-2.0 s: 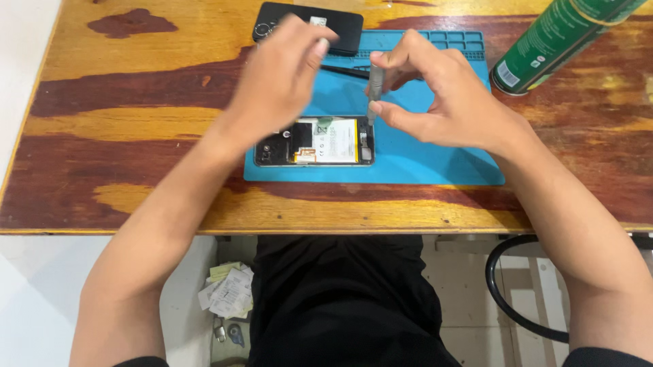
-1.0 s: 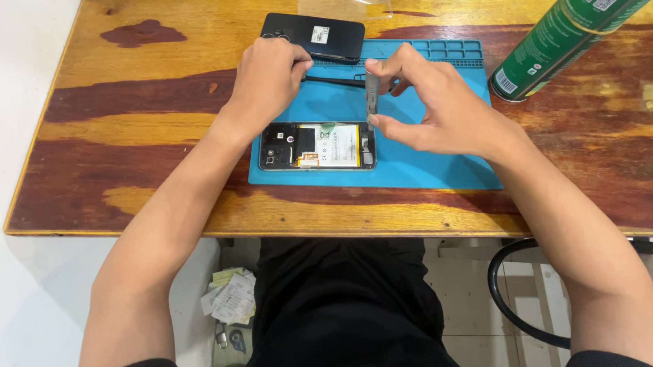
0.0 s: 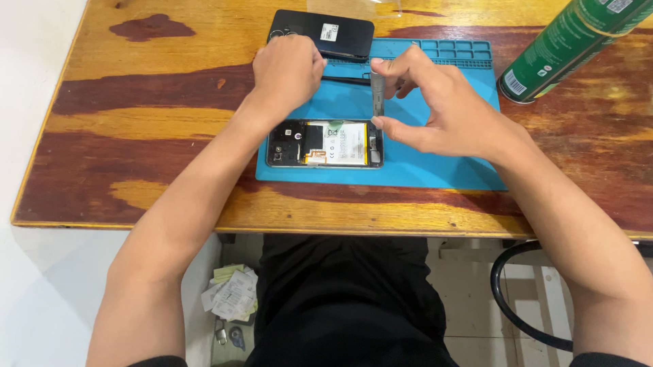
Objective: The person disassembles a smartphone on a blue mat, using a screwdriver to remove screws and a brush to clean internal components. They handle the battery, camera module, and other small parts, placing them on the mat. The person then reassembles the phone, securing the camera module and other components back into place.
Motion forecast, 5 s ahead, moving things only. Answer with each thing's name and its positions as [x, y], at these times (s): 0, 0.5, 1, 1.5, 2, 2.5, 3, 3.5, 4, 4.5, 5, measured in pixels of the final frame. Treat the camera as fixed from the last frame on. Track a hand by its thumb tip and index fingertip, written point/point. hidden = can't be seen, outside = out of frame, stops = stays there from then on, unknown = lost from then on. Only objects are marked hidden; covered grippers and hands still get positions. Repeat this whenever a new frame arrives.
gray precision screwdriver: [377, 95] [379, 95] [378, 94] [380, 88] [382, 88] [424, 44] [429, 48] [424, 47] [424, 52] [350, 79] [300, 109]
left hand: [322, 63]/[313, 74] [318, 61]/[316, 58] [324, 59]/[321, 60] [344, 81]/[341, 77] [359, 79]/[358, 77] [355, 68]/[365, 76] [360, 73]/[372, 84] [361, 72]/[373, 85] [366, 79]/[376, 89] [309, 60]/[323, 121] [292, 74]/[293, 149]
right hand: [377, 122]/[384, 75] [379, 123]/[379, 68] [376, 122]/[381, 71] [379, 115]/[382, 58] [380, 114]/[381, 56] [410, 63]/[468, 18] [416, 59]/[483, 21] [412, 62]/[475, 24] [413, 69]/[472, 34] [349, 97]/[378, 47] [304, 125]/[307, 74]

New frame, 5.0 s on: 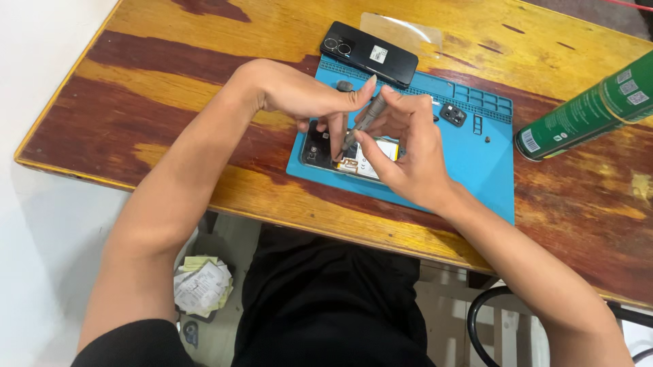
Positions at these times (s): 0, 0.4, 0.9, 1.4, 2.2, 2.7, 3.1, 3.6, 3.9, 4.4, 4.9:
gray precision screwdriver: [363, 123] [361, 126] [353, 136] [346, 143] [350, 145] [353, 156] [350, 156] [348, 150] [351, 142] [452, 80] [460, 78]
left hand: [370, 92]/[331, 157] [374, 98]/[333, 161] [371, 82]/[331, 150] [361, 32]/[340, 87] [374, 73]/[357, 73] [379, 86]/[379, 84] [374, 87]/[378, 85] [379, 83]/[373, 80] [381, 85]/[375, 80] [393, 66]/[393, 83] [393, 59]/[393, 83]
right hand: [358, 138]/[383, 95] [357, 142]/[382, 102] [348, 150]/[366, 111] [346, 162]/[357, 113] [345, 163]/[363, 126] [342, 175]/[365, 147] [341, 179]/[359, 146] [341, 164]/[359, 140] [347, 158]/[364, 123] [435, 82]/[487, 54] [442, 79]/[493, 58]

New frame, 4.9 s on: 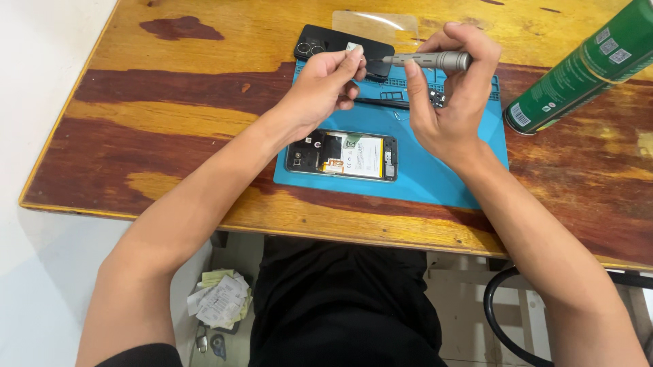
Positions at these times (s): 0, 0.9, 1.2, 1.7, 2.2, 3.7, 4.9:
gray precision screwdriver: [423, 60] [424, 63] [427, 62] [441, 64] [435, 64] [425, 65] [330, 100]
left hand: [359, 50]/[364, 74] [353, 45]/[362, 59] [354, 44]/[357, 68] [367, 81]/[363, 80] [369, 84]/[365, 80] [371, 89]/[367, 84] [284, 155]/[292, 133]
right hand: [407, 64]/[450, 35] [409, 65]/[449, 41] [412, 66]/[455, 36] [423, 63]/[492, 23] [413, 69]/[480, 37] [408, 71]/[468, 48] [321, 112]/[342, 67]

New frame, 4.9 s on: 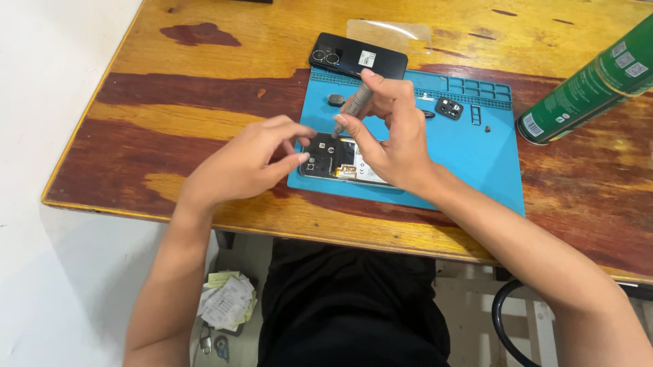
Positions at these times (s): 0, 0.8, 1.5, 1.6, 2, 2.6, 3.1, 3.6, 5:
gray precision screwdriver: [352, 107] [370, 96] [375, 107] [376, 106] [377, 115] [374, 123] [372, 132] [367, 134] [360, 127]
left hand: [305, 159]/[313, 138] [333, 147]/[327, 144] [315, 122]/[306, 135] [312, 118]/[310, 132] [301, 136]/[313, 139] [294, 139]/[306, 151] [301, 150]/[308, 158] [307, 149]/[316, 157] [309, 147]/[315, 160]
right hand: [342, 118]/[365, 76] [359, 101]/[387, 61] [362, 114]/[399, 76] [363, 115]/[402, 76] [359, 127]/[404, 91] [358, 134]/[410, 102] [356, 145]/[409, 114] [352, 144]/[401, 114] [346, 143]/[393, 102]

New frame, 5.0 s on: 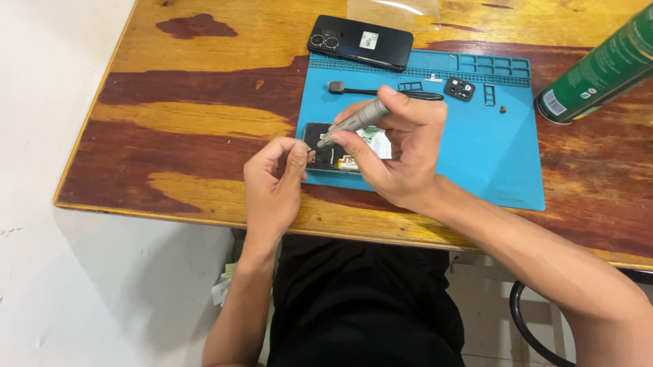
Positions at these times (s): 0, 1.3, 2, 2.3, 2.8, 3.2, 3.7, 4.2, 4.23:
gray precision screwdriver: [353, 122] [351, 127] [351, 124] [348, 122] [321, 130] [317, 130] [312, 132] stops
left hand: [304, 144]/[313, 156] [301, 141]/[315, 157] [312, 148]/[308, 148] [285, 140]/[305, 148] [286, 155]/[302, 153] [292, 155]/[301, 153] [288, 155]/[301, 154] [266, 161]/[290, 138] [265, 161]/[290, 139]
right hand: [340, 139]/[385, 94] [340, 141]/[386, 101] [340, 139]/[382, 100] [338, 133]/[377, 94] [312, 141]/[329, 103] [309, 144]/[323, 105] [304, 149]/[315, 108] [309, 147]/[307, 109] [309, 148]/[305, 110]

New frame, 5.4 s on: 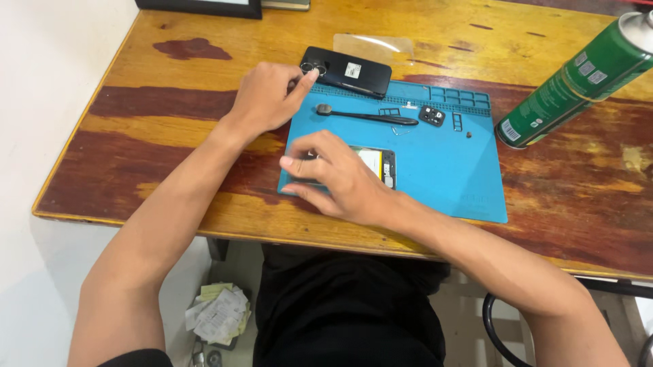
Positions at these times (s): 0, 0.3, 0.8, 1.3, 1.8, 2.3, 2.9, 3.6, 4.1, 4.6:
gray precision screwdriver: [294, 176] [295, 181] [292, 170] [289, 159] [287, 159] [367, 89] [383, 83] [378, 87] stops
left hand: [315, 77]/[296, 94] [326, 115]/[321, 103] [324, 94]/[321, 88] [326, 95]/[321, 93] [324, 93]/[318, 91] [320, 80]/[317, 99] [331, 88]/[334, 98] [336, 91]/[340, 104] [336, 92]/[338, 105] [340, 100]/[340, 110]
right hand: [291, 191]/[286, 163] [281, 185]/[279, 164] [283, 186]/[276, 165] [283, 174]/[280, 139] [290, 173]/[280, 140] [359, 97]/[382, 60] [374, 91]/[415, 64] [368, 97]/[406, 70] stops

